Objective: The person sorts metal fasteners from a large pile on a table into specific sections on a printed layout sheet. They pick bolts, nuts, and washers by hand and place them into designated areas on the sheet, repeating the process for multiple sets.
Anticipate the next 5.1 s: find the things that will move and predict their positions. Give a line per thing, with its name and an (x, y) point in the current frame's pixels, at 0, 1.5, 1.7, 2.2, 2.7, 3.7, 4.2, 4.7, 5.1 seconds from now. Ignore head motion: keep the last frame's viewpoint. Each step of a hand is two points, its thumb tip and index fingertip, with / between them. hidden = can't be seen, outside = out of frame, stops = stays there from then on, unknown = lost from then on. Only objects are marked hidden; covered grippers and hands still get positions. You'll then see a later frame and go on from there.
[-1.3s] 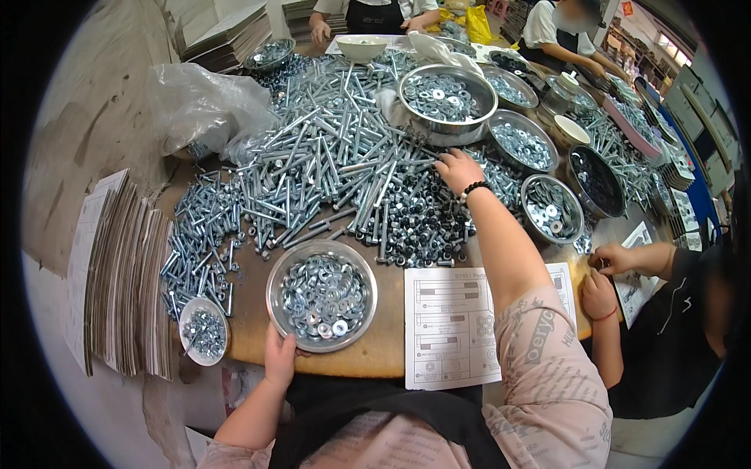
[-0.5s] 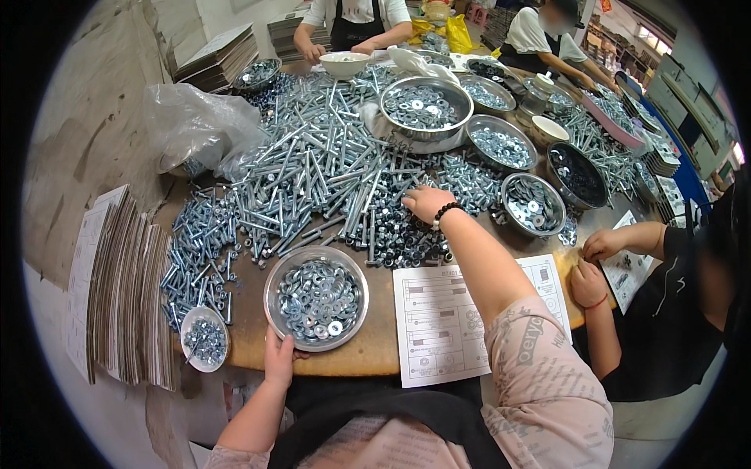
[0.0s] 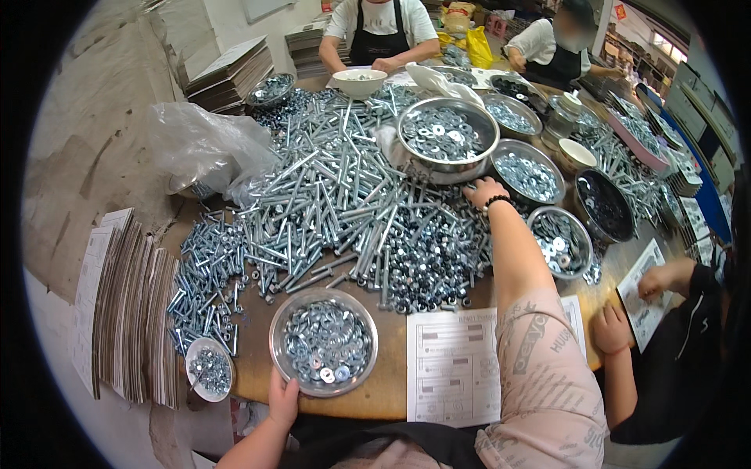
steel bowl of washers: (324, 341) (327, 336) (323, 340) (353, 305) (429, 209) (439, 205) stops
printed hardware layout sheet: (488, 365) (488, 365) (488, 365) (488, 365) (499, 363) (491, 354) (449, 373) (436, 367) (436, 367)
short silver bolt: hidden (449, 312) (449, 312) (449, 312) (449, 312) (449, 312) (449, 312) (449, 312) (411, 317)
left hand: (292, 377)/(286, 356) (299, 367)/(295, 348) (296, 357)/(301, 348) (322, 333)/(321, 313) (403, 236)/(404, 226) (395, 368)/(388, 339) (350, 382)/(351, 357) (385, 378)/(386, 344) (406, 324)/(407, 308)
right hand: (465, 191)/(476, 185) (454, 236)/(456, 229) (462, 264)/(462, 245) (509, 356)/(508, 337) (478, 375)/(475, 361) (576, 333)/(581, 321) (538, 363)/(543, 348) (492, 297)/(499, 281) (484, 270)/(493, 264)

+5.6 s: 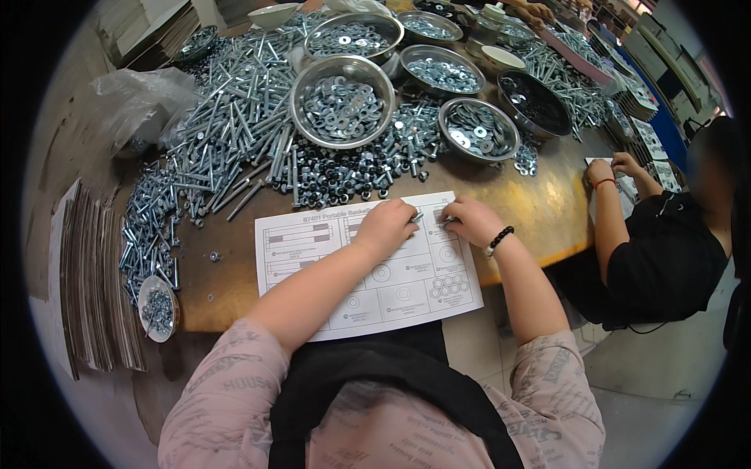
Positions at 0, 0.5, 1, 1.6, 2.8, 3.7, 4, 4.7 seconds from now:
short silver bolt: (417, 218) (435, 217) hidden hidden (438, 228) stops
pair of dark lock nuts: hidden hidden hidden (321, 205) (423, 296) (439, 302) stops
pair of dark lock nuts: hidden hidden hidden (379, 193) (453, 291) (456, 297) stops
left hand: (414, 228)/(411, 216) (435, 228)/(433, 220) (346, 256)/(342, 218) (327, 223)/(329, 203) (415, 294)/(415, 286) (425, 301)/(439, 296) (423, 295)/(438, 289) (348, 205)/(341, 198)
right hand: (449, 226)/(446, 217) (444, 212)/(440, 205) (430, 197)/(429, 189) (381, 198)/(384, 190) (457, 300)/(454, 284) (460, 305)/(456, 294) (466, 299)/(463, 287) (382, 192)/(391, 183)

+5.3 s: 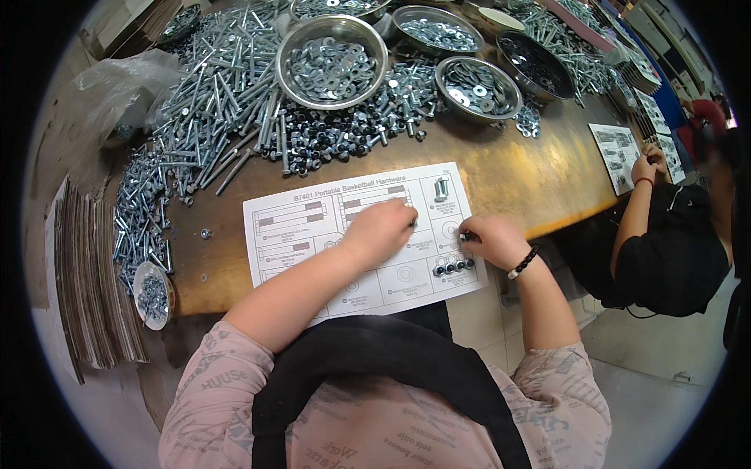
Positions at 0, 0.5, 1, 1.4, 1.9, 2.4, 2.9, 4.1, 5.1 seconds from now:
pair of dark lock nuts: (414, 220) (448, 258) (442, 262) stops
pair of dark lock nuts: (467, 237) (463, 253) stops
bunch of long silver bolts: hidden hidden hidden (228, 170) (235, 163) (239, 177) (199, 210) (187, 210) (375, 197)
long silver bolt: hidden hidden hidden hidden hidden (248, 145) (244, 157) (251, 125) (467, 134)
left hand: (408, 230)/(410, 220) (435, 255)/(450, 251) (394, 228)/(405, 213) (224, 198)/(210, 180) (239, 176)/(218, 169) (237, 199)/(232, 196) (209, 213)/(209, 201) (190, 203)/(178, 178) (365, 189)/(362, 179)
right hand: (467, 247)/(465, 234) (473, 250)/(465, 244) (473, 232)/(465, 227) (405, 225)/(395, 218) (324, 230)/(319, 224) (287, 187)/(288, 182) (253, 159)/(252, 155) (263, 121)/(264, 119) (447, 143)/(449, 142)

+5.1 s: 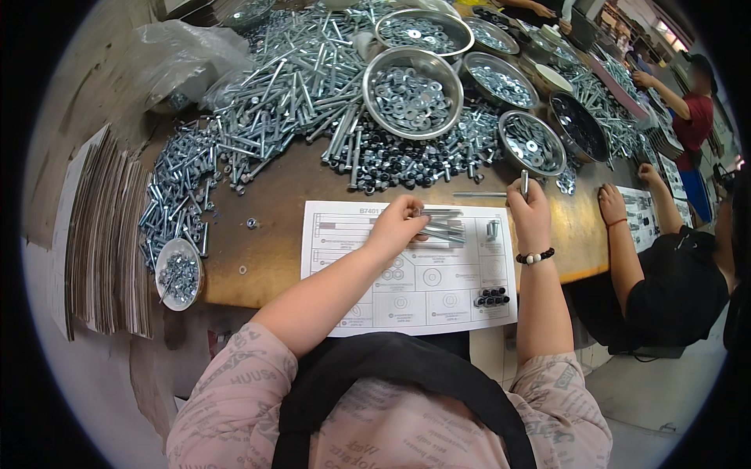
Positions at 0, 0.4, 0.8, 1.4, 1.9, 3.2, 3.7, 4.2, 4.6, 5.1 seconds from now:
bunch of long silver bolts: (434, 227) (433, 231) (416, 233) (442, 233) (434, 232) stops
long silver bolt: (523, 185) (486, 206) (428, 218) (444, 222) hidden hidden hidden hidden hidden hidden
pair of silver hex nuts: hidden hidden hidden hidden hidden (276, 222) (275, 228) (344, 212) (391, 268) (400, 268)
pair of silver hex nuts: hidden hidden hidden hidden hidden hidden (265, 234) (270, 240) (307, 233) (388, 270)
left hand: (425, 218)/(422, 208) (403, 230)/(406, 218) (401, 255)/(405, 211) (430, 251)/(428, 220) (412, 241)/(400, 201) (271, 228)/(269, 211) (269, 239)/(268, 229) (277, 249)/(271, 232) (313, 242)/(309, 226) (394, 281)/(398, 255)
right hand: (505, 190)/(506, 190) (474, 210)/(474, 212) (434, 243)/(429, 227) (493, 208)/(469, 197) (487, 210)/(476, 197) (328, 222)/(324, 214) (282, 236)/(280, 220) (345, 222)/(338, 211) (404, 281)/(391, 271) (406, 281)/(408, 259)

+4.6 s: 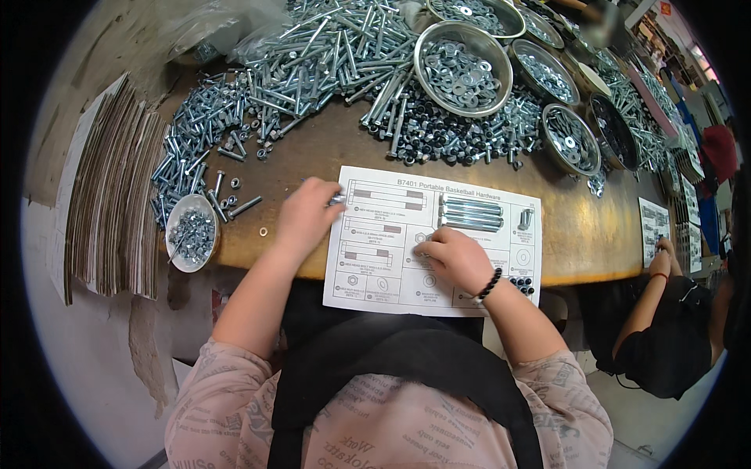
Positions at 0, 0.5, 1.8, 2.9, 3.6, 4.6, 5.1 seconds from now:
pair of silver hex nuts: (337, 199) (419, 246) hidden (417, 244) stops
pair of medium silver bolts: hidden hidden hidden hidden (217, 174) (367, 246) (368, 259)
left hand: (340, 209)/(338, 192) (421, 258)/(429, 231) (210, 225)/(205, 216) (299, 235)/(295, 221) (226, 181)/(217, 177) (353, 254)/(362, 232) (357, 267)/(361, 249)
right hand: (432, 258)/(419, 247) (433, 259)/(438, 236) (423, 249)/(423, 227) (431, 253)/(429, 236) (426, 249)/(426, 232) (437, 249)/(437, 235) (459, 247)/(459, 231)

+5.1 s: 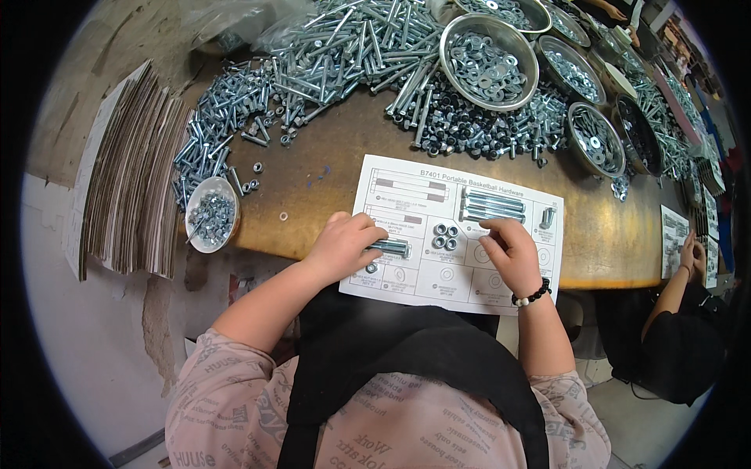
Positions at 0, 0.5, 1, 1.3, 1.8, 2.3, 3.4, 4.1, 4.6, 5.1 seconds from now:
large flat washer: hidden hidden hidden hidden hidden (597, 163) (542, 257) (546, 255) hidden hidden
silver flat washer: hidden hidden hidden hidden hidden hidden hidden hidden (498, 74) (510, 64)
left hand: (377, 255)/(382, 238) (371, 277)/(375, 260) (349, 236)/(348, 226) (341, 223)/(341, 217) (340, 224)/(342, 218) (341, 223)/(343, 217) (340, 222)/(343, 216) (343, 224)/(346, 217) stops
right hand: (481, 242)/(482, 226) (526, 228)/(529, 214) (584, 213)/(586, 204) (608, 184)/(611, 177) (598, 160)/(597, 162) (601, 169)/(597, 162) (542, 259)/(540, 249) (535, 165)/(536, 155) (493, 79)/(505, 74) (495, 85)/(498, 74)

